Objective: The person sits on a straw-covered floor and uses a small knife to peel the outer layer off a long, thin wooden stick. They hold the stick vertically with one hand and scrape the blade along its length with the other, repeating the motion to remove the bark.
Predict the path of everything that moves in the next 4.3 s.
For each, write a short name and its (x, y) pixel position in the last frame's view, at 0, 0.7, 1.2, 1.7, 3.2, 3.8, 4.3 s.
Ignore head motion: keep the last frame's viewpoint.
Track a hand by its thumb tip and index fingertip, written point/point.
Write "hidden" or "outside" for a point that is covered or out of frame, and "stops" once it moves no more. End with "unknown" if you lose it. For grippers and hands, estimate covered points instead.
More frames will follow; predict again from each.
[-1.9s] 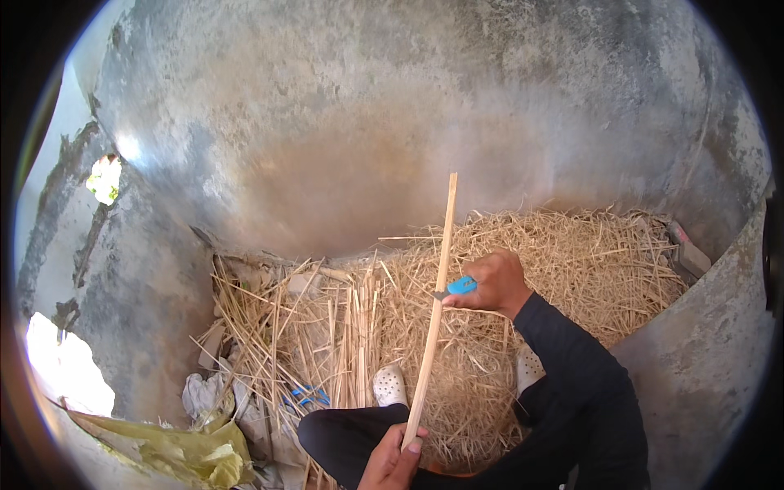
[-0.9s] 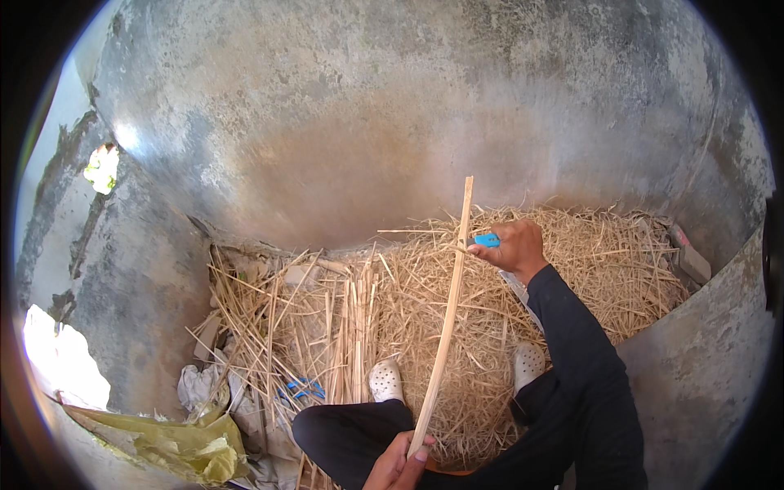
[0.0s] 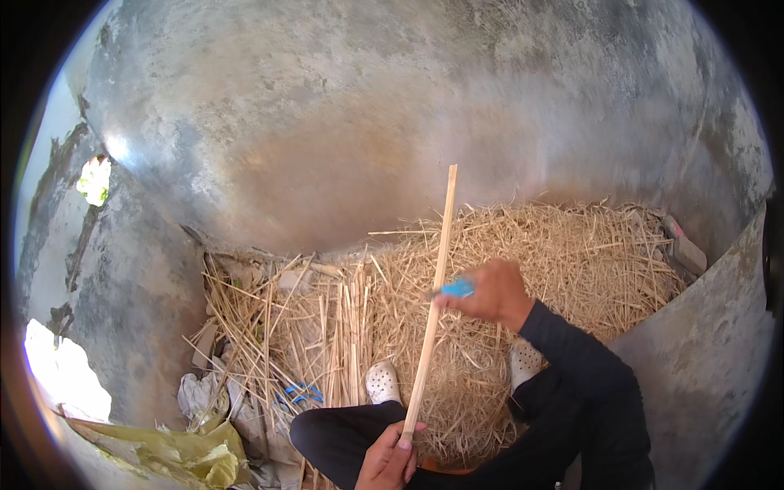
long thin wooden stick: (435, 304) (421, 310) (439, 315) (455, 318) (434, 309) (483, 335) (483, 324)
small blue utility knife: (457, 289) (445, 305) (463, 280) (550, 211) (461, 276) (536, 203) hidden
left hand: (411, 438)/(425, 423) (407, 450)/(413, 431) (418, 456)/(425, 437) (420, 458)/(429, 439) (408, 453)/(421, 423) (430, 477)/(436, 448) (429, 465)/(435, 440)
right hand: (438, 308)/(471, 298) (428, 327)/(463, 308) (448, 289)/(481, 288) (535, 196)/(549, 219) (438, 297)/(477, 283) (515, 197)/(538, 221) (525, 195)/(537, 237)

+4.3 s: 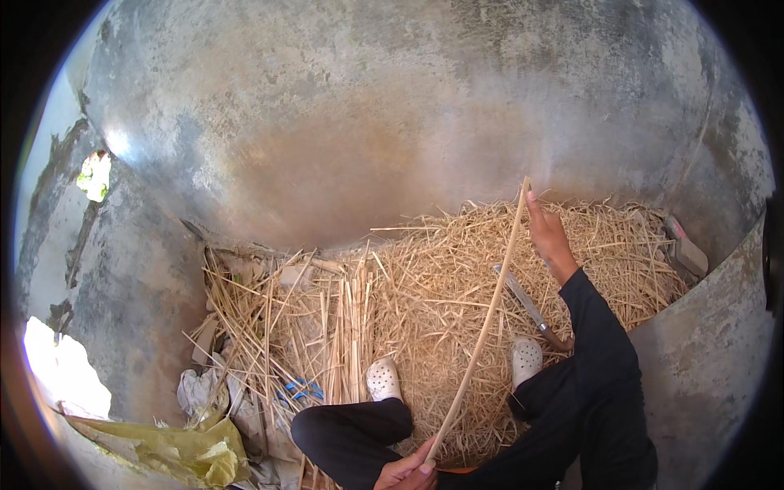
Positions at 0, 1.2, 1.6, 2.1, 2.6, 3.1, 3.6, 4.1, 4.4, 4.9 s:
long thin wooden stick: (489, 322) (443, 308) (459, 306) (427, 301) (434, 305) (461, 326) (467, 400) (410, 303) (415, 307) (448, 319)
small blue utility knife: hidden (469, 266) (503, 233) (436, 335) (468, 255) (509, 213) (562, 215) (435, 308) (434, 312) (474, 243)
left hand: (432, 465)/(437, 439) (426, 460)/(424, 430) (429, 459)/(426, 432) (413, 442)/(403, 417) (420, 449)/(412, 424) (428, 466)/(426, 442) outside/(418, 467) (389, 443)/(394, 416) (401, 446)/(402, 418) (420, 456)/(422, 428)
right hand: (533, 193)/(543, 236) (448, 281)/(481, 276) (470, 254)/(497, 265) (420, 358)/(461, 333) (448, 265)/(485, 266) (491, 215)/(520, 221) (548, 207)/(568, 231) (417, 326)/(451, 308) (419, 327)/(458, 309) (458, 250)/(492, 257)

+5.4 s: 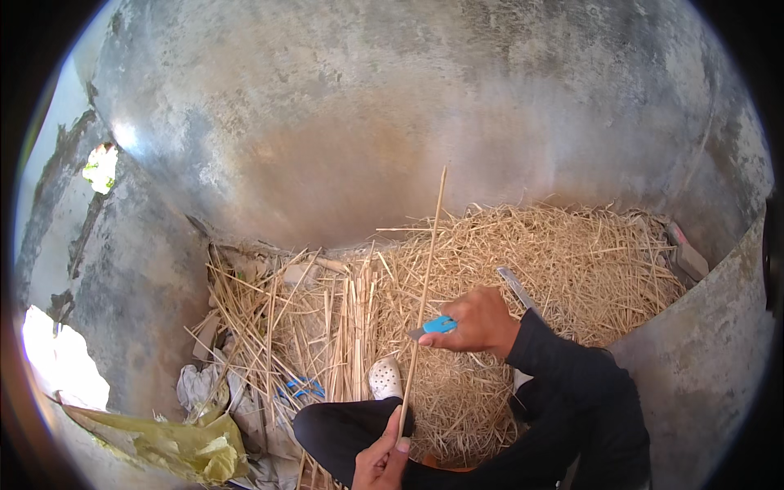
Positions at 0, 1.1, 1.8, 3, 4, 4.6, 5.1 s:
long thin wooden stick: (424, 304) (463, 383) (436, 326) (417, 336) (410, 339) (434, 318) (432, 317)
small blue utility knife: (439, 326) hidden (472, 269) (440, 310) (474, 278) (474, 279) (452, 302)
left hand: (412, 444)/(405, 418) (409, 466)/(414, 445) (427, 390)/(437, 364) (414, 408)/(412, 382) (399, 414)/(405, 386) (418, 409)/(417, 378) (421, 405)/(415, 377)
right hand: (424, 346)/(456, 320) (549, 189)/(553, 218) (446, 270)/(456, 286) (427, 322)/(465, 310) (459, 282)/(487, 287) (449, 294)/(482, 299) (440, 317)/(476, 305)

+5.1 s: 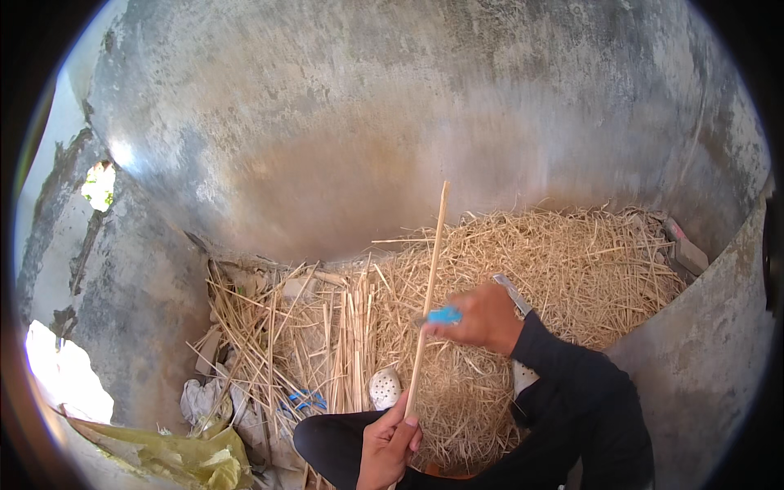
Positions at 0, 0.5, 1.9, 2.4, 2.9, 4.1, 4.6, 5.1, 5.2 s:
long thin wooden stick: (423, 331) (427, 336) (433, 341) (432, 342) (417, 345) (434, 344) (423, 348) (413, 342) (428, 345)
small blue utility knife: (442, 316) (457, 281) (455, 299) (453, 302) (464, 300) (462, 286) (509, 246) (431, 355) (454, 299)
left hand: (414, 417)/(408, 390) (420, 425)/(425, 406) (426, 442)/(424, 418) (429, 451)/(425, 422) (403, 426)/(414, 403) (421, 437)/(428, 412) (407, 430)/(420, 410) (401, 420)/(414, 400) (409, 426)/(423, 406)
right hand: (429, 331)/(467, 317) (436, 304)/(474, 298) (443, 305)/(475, 301) (444, 302)/(477, 296) (449, 311)/(479, 309) (443, 293)/(482, 284) (483, 246)/(507, 263) (425, 356)/(459, 336) (437, 313)/(471, 308)

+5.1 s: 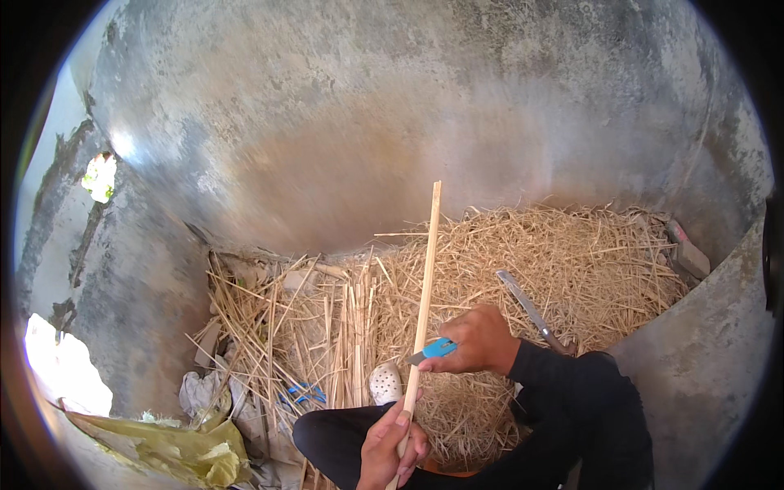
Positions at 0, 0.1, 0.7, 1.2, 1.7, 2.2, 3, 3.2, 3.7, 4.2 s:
long thin wooden stick: (420, 336) (434, 340) (444, 341) (427, 335) (480, 349) (427, 326) (453, 335) (458, 342) (424, 331) (433, 336)
small blue utility knife: (437, 349) (462, 293) (481, 259) (450, 315) (531, 209) (452, 320) (492, 244) (502, 227) (447, 335) (468, 278)
left hand: (405, 416)/(419, 395) (414, 421)/(427, 401) (414, 422)/(432, 410) (409, 428)/(424, 408) (438, 466)/(453, 444) (407, 420)/(412, 396) (426, 439)/(433, 415) (431, 449)/(441, 423) (406, 425)/(409, 400) (413, 429)/(422, 404)
right hand: (431, 350)/(466, 331) (445, 307)/(478, 303) (454, 284)/(490, 283) (439, 314)/(468, 302) (511, 210)/(537, 224) (438, 323)/(479, 310) (467, 258)/(501, 260) (490, 224)/(516, 234) (438, 335)/(475, 323) (442, 312)/(478, 301)

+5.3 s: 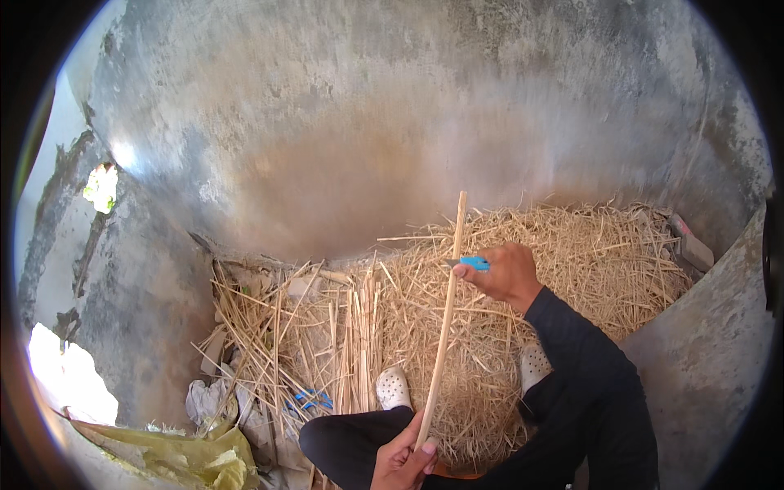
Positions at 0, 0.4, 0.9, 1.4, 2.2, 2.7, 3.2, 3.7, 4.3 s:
long thin wooden stick: (443, 336) (439, 332) (428, 335) (463, 345) (416, 333) (430, 336) (454, 342) (431, 331) (409, 341)
small blue utility knife: (473, 263) (470, 260) (447, 313) (538, 217) (443, 310) (449, 312) (497, 231) (464, 295) (527, 229)
left hand: (434, 442)/(431, 414) (431, 440)/(426, 413) (430, 451)/(423, 427) (428, 456)/(435, 434) (414, 434)/(417, 413) (422, 443)/(422, 419) (439, 457)/(435, 429) (418, 445)/(415, 420) (404, 448)/(400, 423)
right hand: (449, 283)/(479, 284) (444, 287)/(477, 285) (435, 326)/(467, 314) (514, 207)/(535, 237) (429, 334)/(468, 319) (434, 317)/(475, 304) (483, 231)/(516, 236) (455, 298)/(487, 292) (503, 226)/(522, 243)

